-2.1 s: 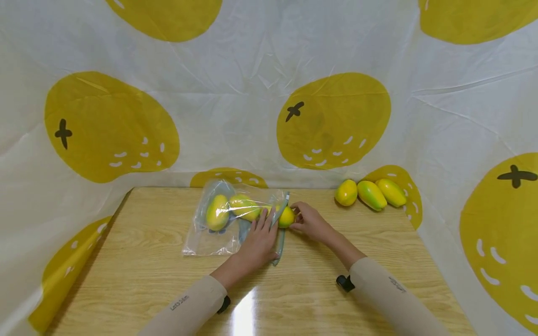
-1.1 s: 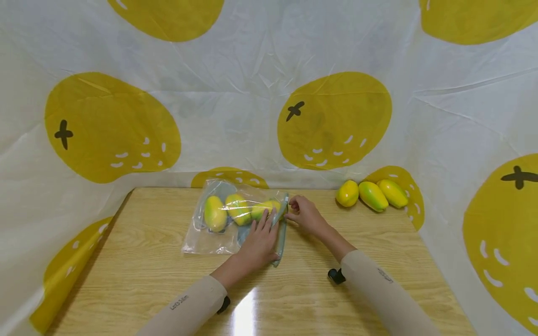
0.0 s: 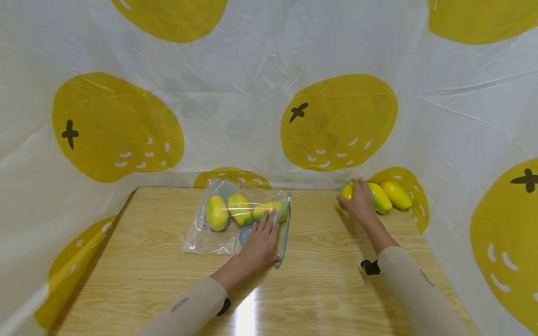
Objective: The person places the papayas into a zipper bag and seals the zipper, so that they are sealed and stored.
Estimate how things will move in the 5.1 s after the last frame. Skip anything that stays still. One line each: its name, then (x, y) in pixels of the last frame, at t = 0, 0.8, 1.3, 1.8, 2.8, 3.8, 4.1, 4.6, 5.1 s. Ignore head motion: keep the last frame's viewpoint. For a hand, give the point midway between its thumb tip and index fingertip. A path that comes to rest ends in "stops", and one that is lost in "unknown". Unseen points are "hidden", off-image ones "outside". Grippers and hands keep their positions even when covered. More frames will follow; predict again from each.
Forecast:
yellow-green papaya: (349, 192) (346, 196) (340, 202) (328, 209) (297, 228) (287, 228) (283, 228) (273, 227) (270, 226)
right hand: (352, 188) (350, 199) (345, 203) (336, 210) (305, 228) (294, 229) stops

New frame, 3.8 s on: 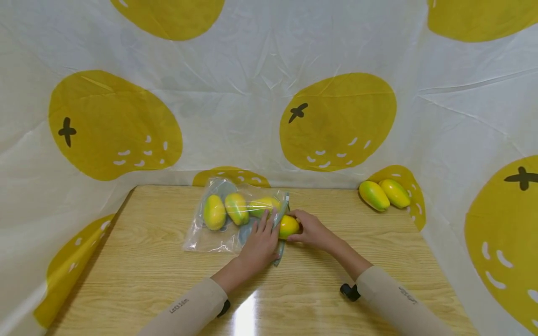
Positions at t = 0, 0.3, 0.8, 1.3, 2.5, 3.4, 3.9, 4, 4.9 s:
yellow-green papaya: (285, 227) (283, 226) (274, 225) stops
yellow-green papaya: (374, 196) (374, 196) (374, 196) (374, 196) (374, 193) (372, 196) (367, 199) (365, 200) (329, 215)
right hand: (292, 227) (294, 226) (290, 226) (292, 225) (383, 189) (379, 198) (375, 201) (374, 201) (336, 215)

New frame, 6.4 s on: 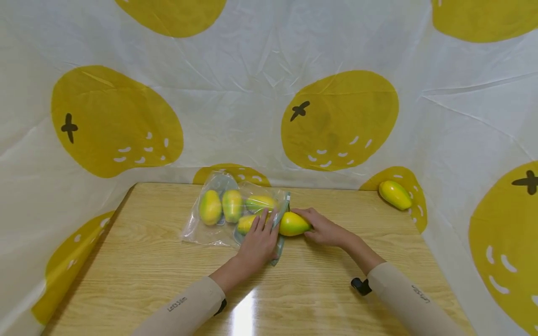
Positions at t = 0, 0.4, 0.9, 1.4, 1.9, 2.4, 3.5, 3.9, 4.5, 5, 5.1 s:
yellow-green papaya: (293, 224) (287, 226) (283, 227) (276, 226) (269, 227) (259, 225) stops
right hand: (304, 222) (299, 226) (295, 227) (292, 227) (290, 227) (288, 227) (367, 196) (389, 189) (398, 193) (398, 198) (397, 198)

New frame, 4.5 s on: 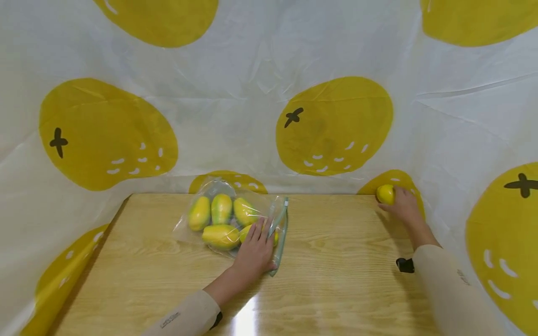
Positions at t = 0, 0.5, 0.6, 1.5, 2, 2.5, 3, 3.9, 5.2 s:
yellow-green papaya: (391, 197) (388, 201) (386, 202) (373, 207) (351, 217) (321, 224) (297, 228) (288, 224) (266, 215)
right hand: (396, 196) (396, 201) (395, 201) (379, 207) (358, 217) (329, 224) (305, 228) (294, 223) (293, 219)

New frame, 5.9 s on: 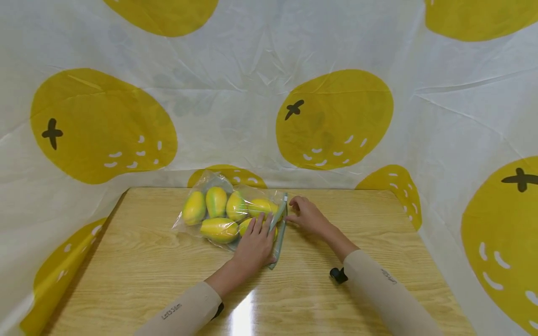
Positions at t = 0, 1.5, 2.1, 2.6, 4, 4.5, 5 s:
left hand: (281, 245) (283, 236) (275, 190) (283, 187) (280, 184) (281, 180) (280, 178)
right hand: (293, 212) (290, 200) (287, 197) (285, 195) (286, 214) (286, 227) (285, 248)

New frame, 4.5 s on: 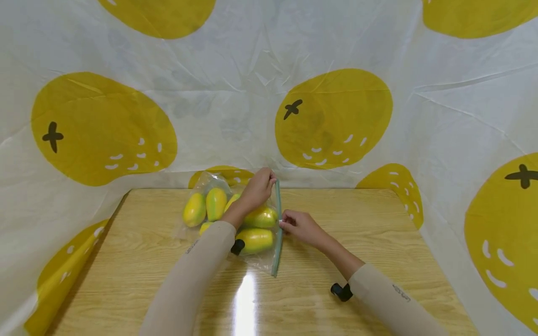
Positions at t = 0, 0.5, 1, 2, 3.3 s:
left hand: (280, 181) (279, 178) (277, 173) (278, 185) (199, 198)
right hand: (286, 227) (285, 248) (289, 268) (304, 228) (291, 214)

